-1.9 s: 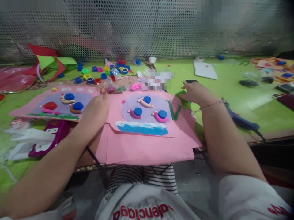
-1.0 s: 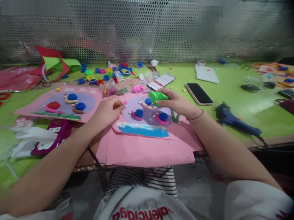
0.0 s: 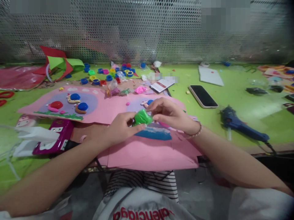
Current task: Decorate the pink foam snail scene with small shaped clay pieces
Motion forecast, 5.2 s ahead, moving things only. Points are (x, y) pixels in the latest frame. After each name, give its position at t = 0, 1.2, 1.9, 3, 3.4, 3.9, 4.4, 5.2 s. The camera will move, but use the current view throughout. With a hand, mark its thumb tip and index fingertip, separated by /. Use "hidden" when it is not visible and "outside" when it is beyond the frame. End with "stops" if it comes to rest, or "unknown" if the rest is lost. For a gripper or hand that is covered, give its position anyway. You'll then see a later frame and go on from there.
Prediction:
green clay in clear plastic bag: (142, 118) (143, 134) (143, 128) (143, 136) (143, 124) (142, 120) (140, 122) (136, 116)
left hand: (145, 126)/(141, 125) (147, 139)/(141, 140) (148, 133)/(147, 135) (148, 131)/(141, 138) (144, 124)/(141, 126) (142, 124)/(143, 117) (141, 125)/(143, 118) (134, 118)/(138, 112)
right hand: (152, 119)/(150, 113) (148, 137)/(145, 137) (154, 131)/(142, 128) (152, 140)/(145, 141) (154, 129)/(154, 124) (155, 128)/(154, 123) (154, 130)/(146, 122) (156, 128)/(146, 126)

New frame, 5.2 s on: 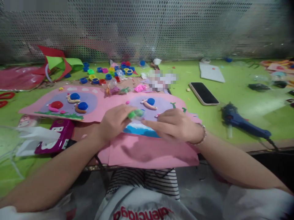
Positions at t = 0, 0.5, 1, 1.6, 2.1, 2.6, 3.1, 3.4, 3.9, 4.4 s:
green clay in clear plastic bag: (136, 114) (137, 115) (138, 120) (137, 123) (138, 126) (132, 111) (142, 133) (142, 134) (143, 136) (148, 149)
tiny green clay piece: hidden hidden hidden hidden hidden (163, 97) (160, 98) (159, 93) (158, 97) (153, 101)
left hand: (134, 116)/(138, 110) (139, 117)/(140, 110) (136, 120)/(141, 119) (141, 125)/(141, 124) (141, 129)/(142, 127) (135, 113)/(134, 113) (140, 134)/(143, 134) (140, 136)/(144, 136) (140, 138)/(144, 139) (140, 148)/(147, 151)
right hand: (156, 126)/(147, 124) (155, 117)/(148, 117) (148, 121)/(144, 119) (151, 122)/(150, 123) (150, 125)/(154, 129) (161, 96)/(163, 96) (159, 100)/(161, 98) (161, 94)/(159, 96) (159, 100)/(157, 98) (156, 103)/(153, 101)

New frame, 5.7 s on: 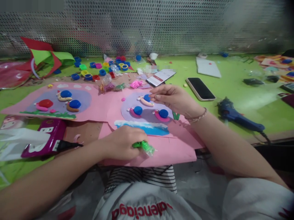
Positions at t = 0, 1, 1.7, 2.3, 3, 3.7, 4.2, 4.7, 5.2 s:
tiny green clay piece: (151, 95) (157, 94) (120, 105) hidden hidden hidden hidden hidden hidden
left hand: (136, 145)/(144, 147) (138, 147)/(144, 148) (142, 150)/(146, 149) (143, 150)/(148, 148) (142, 147)/(145, 147) stops
right hand: (155, 97)/(151, 92) (157, 96)/(158, 93) (123, 105)/(120, 106) (116, 106)/(115, 106) (119, 99)/(117, 97) (122, 99)/(117, 97) (121, 100)/(117, 99) (122, 100)/(118, 100) (125, 92)/(120, 97)

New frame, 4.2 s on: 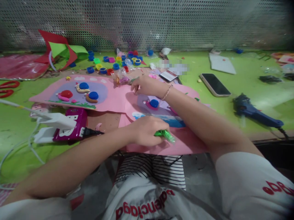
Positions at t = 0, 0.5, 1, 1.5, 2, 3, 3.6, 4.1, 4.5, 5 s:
right hand: (137, 93)/(132, 92) (137, 93)/(133, 93) (142, 85)/(136, 90) (144, 91)/(134, 93) (143, 92)/(134, 94) (142, 93)/(136, 95) (141, 97)/(139, 100) (142, 97)/(137, 98) (143, 98)/(138, 99) (143, 95)/(135, 96)

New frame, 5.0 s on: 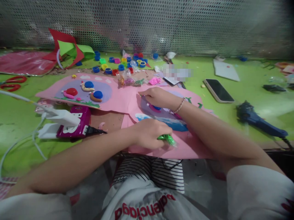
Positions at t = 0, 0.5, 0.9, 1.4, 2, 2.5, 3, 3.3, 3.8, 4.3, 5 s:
green clay in clear plastic bag: (167, 139) (167, 139) (167, 138) (167, 139) (164, 122) (160, 111) (159, 110) (159, 110) (161, 115) stops
left hand: (166, 141)/(167, 140) (165, 141)/(166, 140) (165, 141)/(167, 140) (165, 141)/(166, 140) (168, 128)/(167, 126) (163, 113)/(160, 113) (161, 112)/(158, 113) (162, 113)/(160, 114) (165, 118)/(161, 118) (165, 119)/(161, 120) (166, 120)/(160, 121)
right hand: (147, 97)/(138, 97) (143, 99)/(141, 99) (145, 95)/(141, 98) (143, 98)/(141, 99) (152, 85)/(147, 87) (173, 106)/(178, 111) (174, 106)/(168, 107) (172, 110)/(170, 113) (173, 114)/(177, 116) (172, 113)/(177, 119) (171, 96)/(170, 96)

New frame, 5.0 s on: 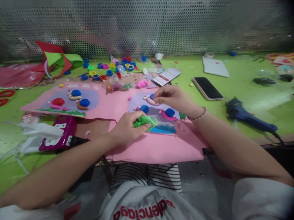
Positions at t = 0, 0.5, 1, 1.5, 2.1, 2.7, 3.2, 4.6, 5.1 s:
green clay in clear plastic bag: (145, 121) (146, 122) (146, 123) (145, 123) (147, 125) stops
tiny green clay piece: (154, 100) (155, 98) (152, 98) (151, 99) (151, 98) (143, 100) hidden hidden hidden
left hand: (149, 125)/(144, 126) (149, 126)/(145, 127) (150, 126)/(145, 127) (150, 127)/(146, 127) (150, 128)/(146, 129) (152, 130)/(146, 130) stops
right hand: (153, 100)/(154, 100) (154, 100)/(156, 101) (153, 99)/(153, 99) (154, 101)/(151, 99) (154, 102)/(151, 99) (142, 102)/(144, 100) (130, 98)/(129, 98) (133, 101)/(134, 104) (132, 99)/(134, 102)

